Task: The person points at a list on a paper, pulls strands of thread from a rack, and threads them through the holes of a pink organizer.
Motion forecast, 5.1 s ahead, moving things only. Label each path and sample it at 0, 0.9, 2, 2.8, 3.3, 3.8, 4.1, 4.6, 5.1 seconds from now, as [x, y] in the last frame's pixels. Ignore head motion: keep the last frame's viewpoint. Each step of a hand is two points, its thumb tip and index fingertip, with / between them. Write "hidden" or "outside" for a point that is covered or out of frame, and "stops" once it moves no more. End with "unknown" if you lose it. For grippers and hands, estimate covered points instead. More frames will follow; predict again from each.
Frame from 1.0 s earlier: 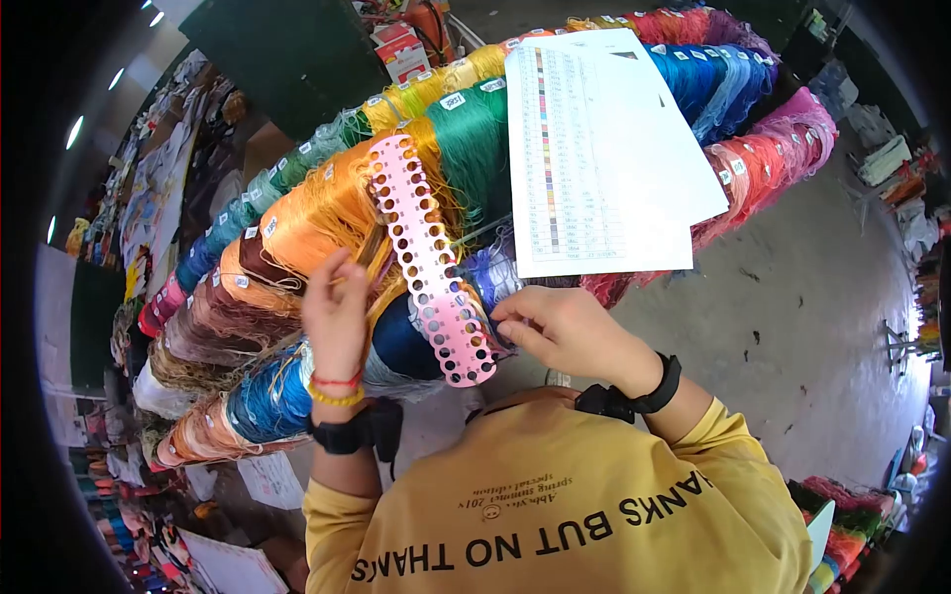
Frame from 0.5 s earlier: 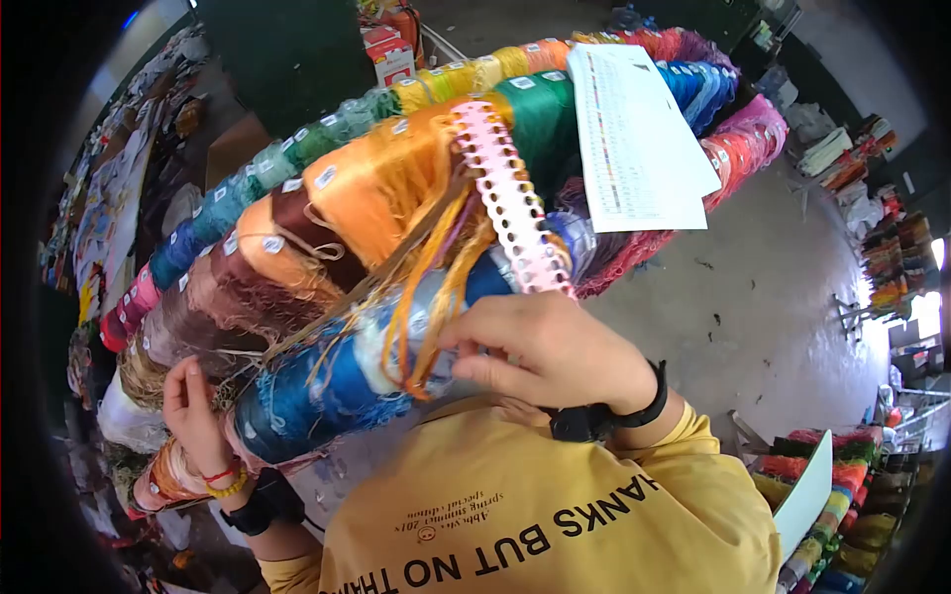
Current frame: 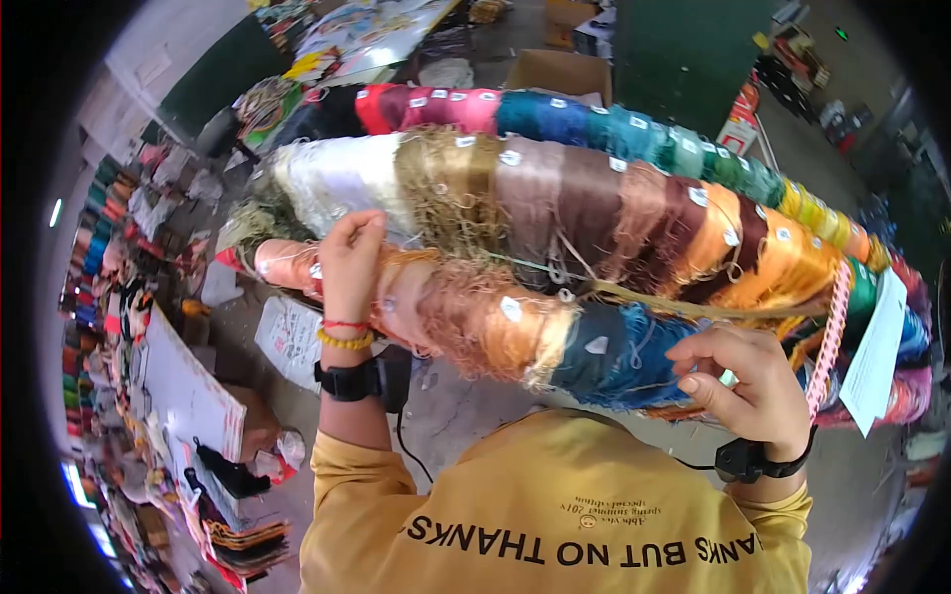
tan thread strand: hidden hidden hidden hidden [433, 143] [446, 130] [433, 125] [446, 126] [430, 146]
left hand: [380, 222]/[383, 217] [448, 180]/[439, 181] [455, 190]/[457, 189] [406, 161]/[406, 140] [413, 153]/[405, 153] [407, 154]/[403, 151] [410, 155]/[402, 142] [440, 152]/[438, 152] [440, 160]/[436, 154]
right hand: [686, 383]/[681, 357] [478, 296]/[479, 279] [460, 169]/[455, 159] [455, 153]/[460, 148] [439, 149]/[447, 144] [451, 124]/[462, 129] [439, 117]/[448, 126] [454, 116]/[450, 103] [437, 141]/[433, 135]

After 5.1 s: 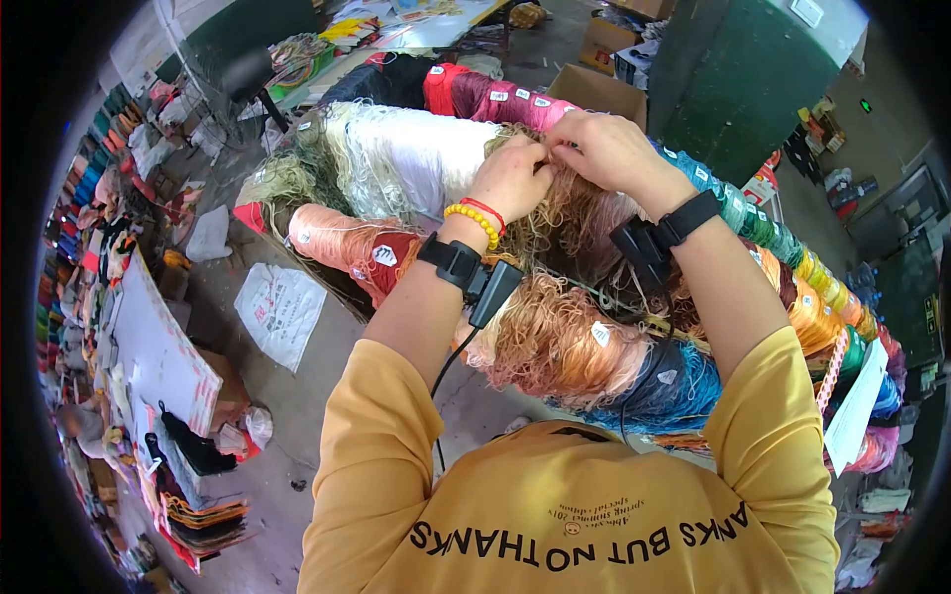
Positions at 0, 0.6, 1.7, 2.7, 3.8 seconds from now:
tan thread strand: [547, 151] [552, 146] [881, 493] [827, 375] [838, 394]
pink thread organizer with holes: [832, 379] [832, 379] [832, 379] [838, 416] [848, 427]
left hand: [550, 168]/[544, 160] [558, 178]/[556, 128] [561, 188]/[569, 146] [822, 382]/[825, 378] [843, 385]/[840, 392]
right hand: [564, 150]/[557, 142] [564, 143]/[577, 128] unknown

